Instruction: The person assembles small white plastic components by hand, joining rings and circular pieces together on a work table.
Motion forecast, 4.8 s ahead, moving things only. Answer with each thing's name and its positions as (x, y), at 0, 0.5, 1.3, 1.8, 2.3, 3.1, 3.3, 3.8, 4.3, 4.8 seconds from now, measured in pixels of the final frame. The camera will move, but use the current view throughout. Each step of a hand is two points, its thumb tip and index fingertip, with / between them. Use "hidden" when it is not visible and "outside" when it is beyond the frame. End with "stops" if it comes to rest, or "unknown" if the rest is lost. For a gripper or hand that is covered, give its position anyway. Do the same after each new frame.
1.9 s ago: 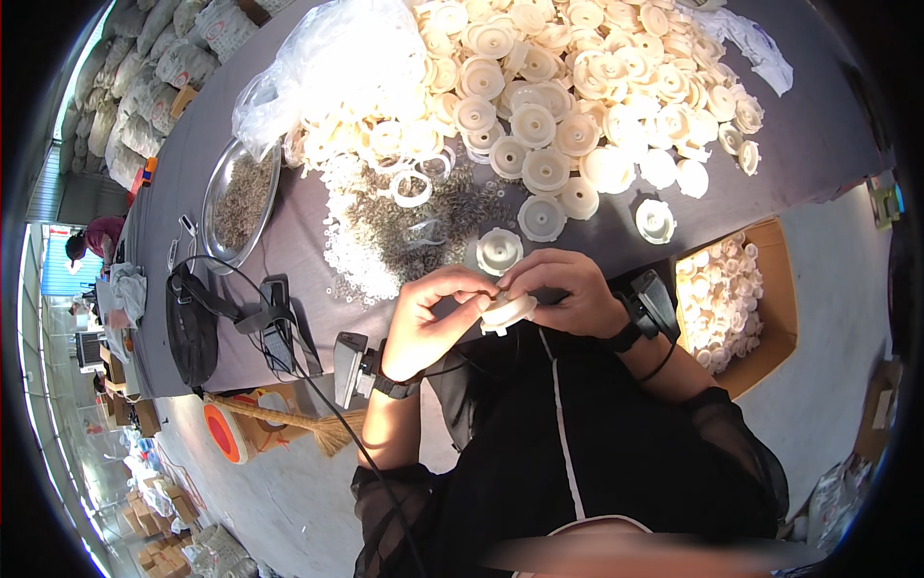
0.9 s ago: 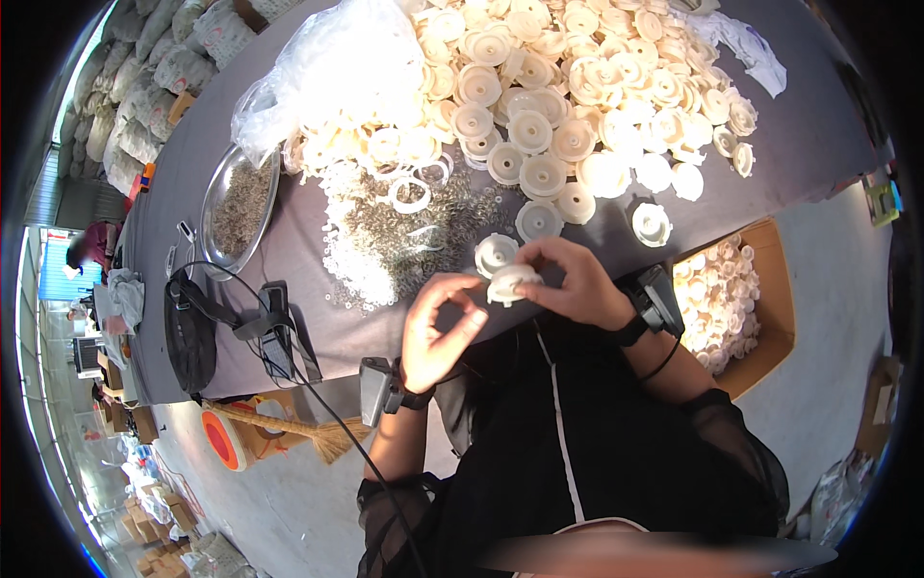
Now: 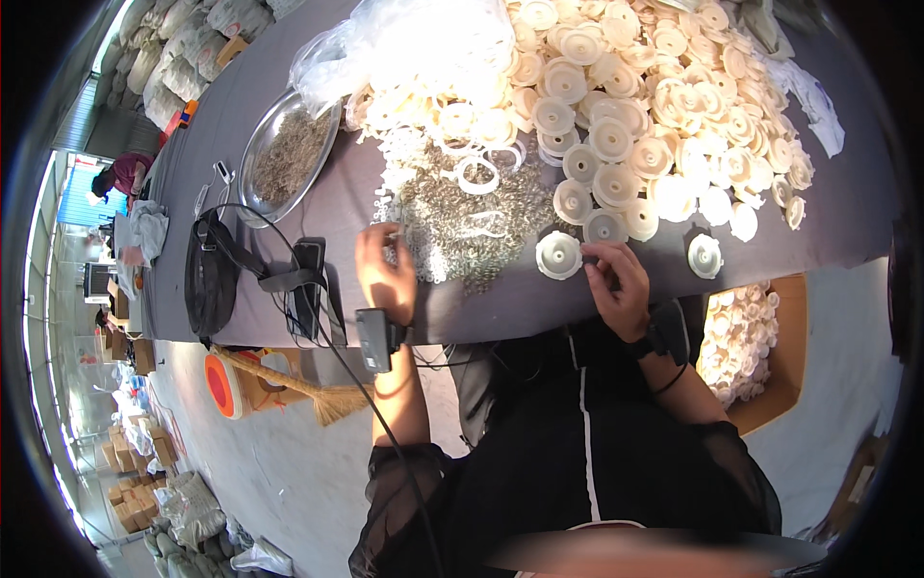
small white plastic pin: hidden hidden (566, 253) (601, 247) stops
left hand: (398, 243)/(396, 229) (384, 207)/(377, 191) (497, 238)/(492, 221) (510, 207)/(515, 190) (541, 170)/(537, 157) (530, 179)/(525, 162) (522, 175)/(517, 160) (521, 232)/(523, 210) (514, 234)/(522, 217) (505, 223)/(508, 207)

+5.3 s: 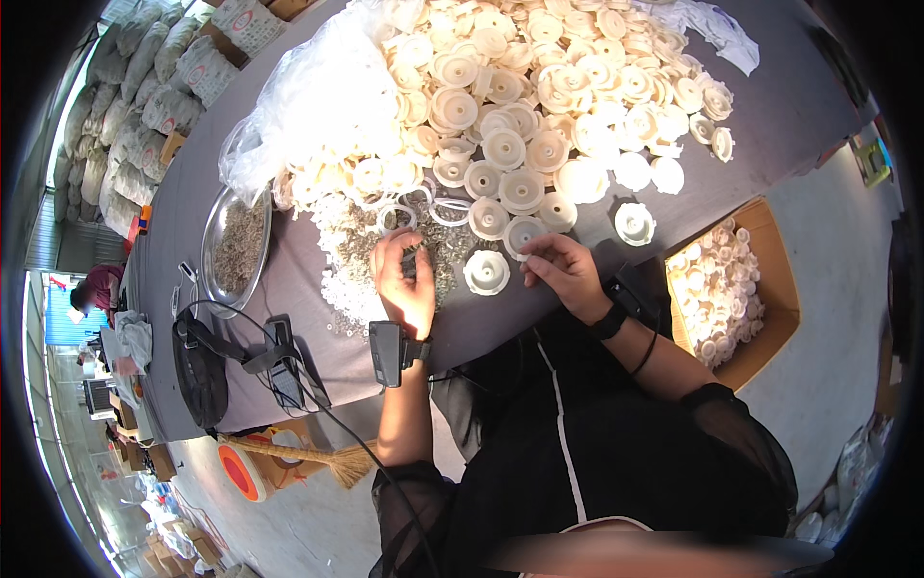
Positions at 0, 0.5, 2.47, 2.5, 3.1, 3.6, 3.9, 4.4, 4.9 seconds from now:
white plastic disc: hidden hidden hidden hidden hidden (455, 111) (459, 139) (498, 254) (501, 278)
small white plastic pin: (522, 258) (523, 257) (504, 271) (502, 272) (507, 261) (533, 247) (533, 244) (510, 274) hidden
small metal spring: hidden (417, 241) (493, 273) (494, 273) (499, 257) hidden hidden hidden hidden
left hand: (416, 246)/(412, 234) (422, 249)/(413, 233) (491, 281)/(486, 257) (494, 283)/(489, 259) (497, 270)/(463, 214) (455, 120)/(445, 86) (454, 142)/(444, 126) (486, 270)/(480, 247) (489, 298)/(480, 274)

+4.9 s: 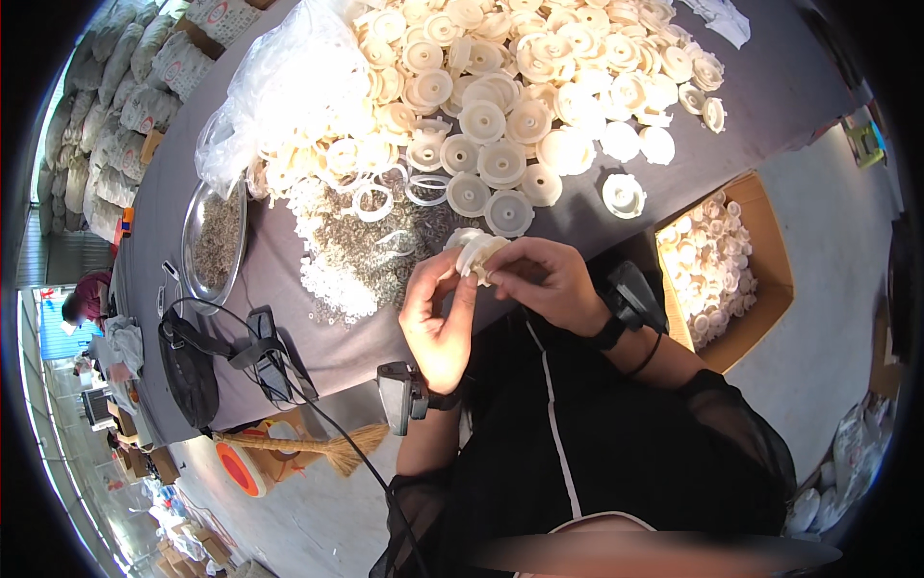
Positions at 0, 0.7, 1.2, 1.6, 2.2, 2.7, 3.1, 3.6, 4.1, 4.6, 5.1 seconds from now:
white plastic disc: (482, 257) (490, 275) (495, 267) (512, 242) (472, 312) (485, 315) (486, 314) (489, 313) (491, 312) (490, 315) (486, 319)
left hand: (470, 278)/(459, 254) (477, 295)/(463, 271) (467, 293)/(458, 268) (296, 274)/(294, 270) (448, 298)/(445, 289) (462, 316)/(465, 297) (482, 339)/(474, 297) (486, 342)/(472, 315) (482, 337)/(475, 309) (485, 336)/(476, 309) (477, 334)/(467, 312)
right hand: (499, 281)/(489, 266) (494, 296)/(490, 258) (498, 273)/(496, 246) (519, 237)/(503, 222) (484, 306)/(474, 295) (499, 314)/(485, 301) (503, 312)/(494, 297) (502, 309)/(494, 300) (500, 315)/(493, 301) stops

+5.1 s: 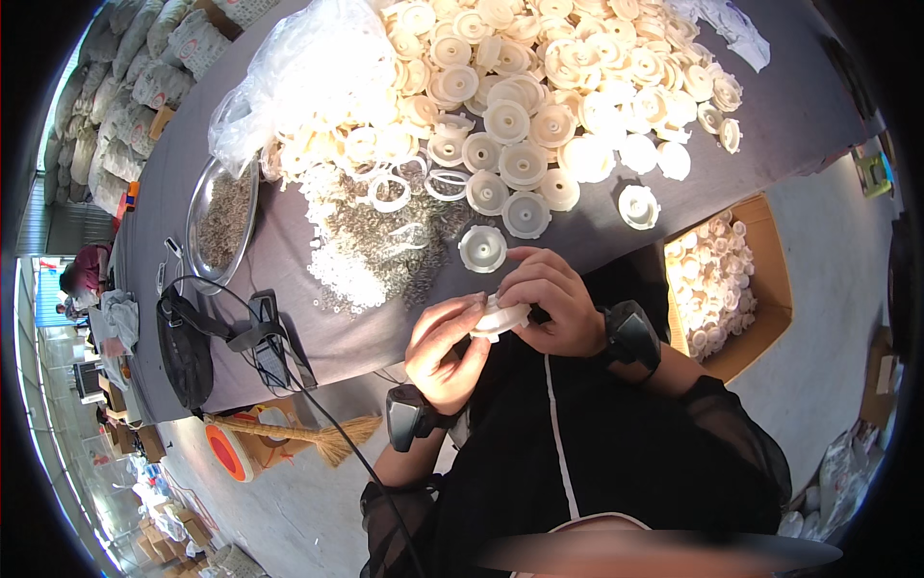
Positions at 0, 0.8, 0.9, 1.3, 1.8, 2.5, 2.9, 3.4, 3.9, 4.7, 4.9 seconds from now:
white plastic disc: (500, 318) (497, 301) (499, 299) (514, 318) (508, 326) (504, 299) (410, 185) stops
small white plastic pin: hidden hidden hidden hidden hidden hidden hidden (307, 234) (499, 262) (526, 248) (532, 234)
left hand: (487, 332)/(480, 309) (489, 315)/(475, 293) (492, 313)/(479, 291) (501, 348)/(489, 310) (499, 342)/(492, 312) (497, 317)/(488, 295) (390, 241)/(364, 213) (316, 239)/(307, 232) (464, 289)/(452, 265) (437, 287)/(434, 275) (448, 273)/(450, 254)
right hand: (507, 316)/(506, 301) (503, 315)/(503, 289) (505, 311)/(504, 282) (519, 313)/(519, 294) (524, 321)/(512, 313) (515, 311)/(511, 289) (527, 265)/(522, 225) (522, 268)/(515, 248) (510, 261)/(496, 248) (531, 240)/(509, 222) (542, 238)/(522, 211)

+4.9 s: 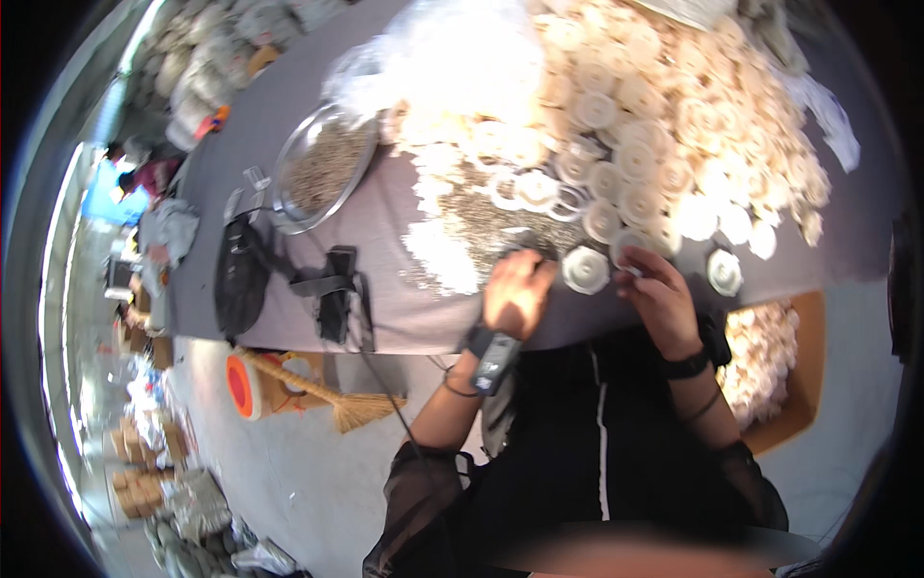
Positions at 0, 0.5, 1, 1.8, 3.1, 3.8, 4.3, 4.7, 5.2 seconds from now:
white plastic disc: hidden hidden hidden hidden (614, 224) (597, 267) (602, 277) (616, 283) (611, 285)
small white plastic pin: (632, 270) (629, 274) (619, 269) (586, 275) (638, 255) (595, 291) hidden hidden hidden
small metal spring: hidden (529, 243) (543, 253) (571, 272) hidden hidden hidden hidden hidden
left hand: (542, 283)/(550, 266) (537, 253)/(529, 239) (493, 226)/(482, 208) (567, 284)/(569, 263) (586, 248)/(598, 227) (584, 278)/(575, 253) (587, 291)/(580, 263) (601, 305)/(595, 275) (600, 306)/(594, 272)
right hand: (640, 277)/(628, 246) (636, 263)/(623, 265) (627, 273)/(617, 263) (597, 281)/(593, 266) (645, 264)/(644, 246) (602, 298)/(597, 282) (606, 301)/(613, 261) (613, 300)/(615, 263) (610, 292)/(611, 269)

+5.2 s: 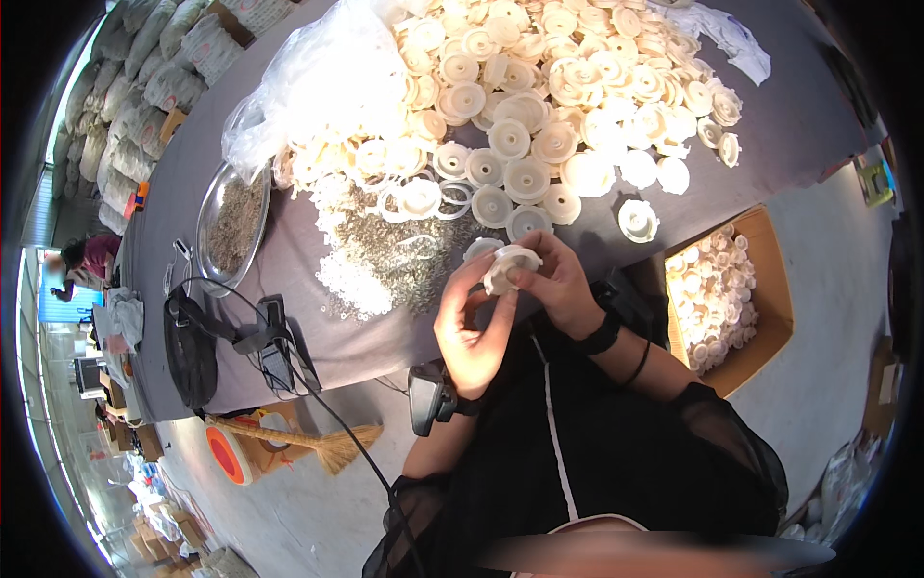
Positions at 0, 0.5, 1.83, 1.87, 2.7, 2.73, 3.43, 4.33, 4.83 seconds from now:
white plastic disc: (511, 269) (525, 259) (496, 321) (496, 321) (497, 328) (497, 327) (498, 295) (461, 184) (461, 184)
left hand: (505, 292)/(487, 261) (314, 277)/(308, 267) (475, 308)/(480, 297) (475, 309)/(479, 297) (496, 346)/(487, 307) (498, 346)/(489, 304) (489, 310)/(477, 296) (336, 236)/(333, 231) (320, 226)/(316, 225)
right hand: (512, 276)/(510, 252) (526, 260)/(517, 237) (505, 317)/(498, 304) (505, 318)/(497, 304) (510, 327)/(504, 313) (510, 328)/(505, 315) (505, 314)/(497, 291) (525, 269)/(522, 259) (521, 269)/(518, 262)

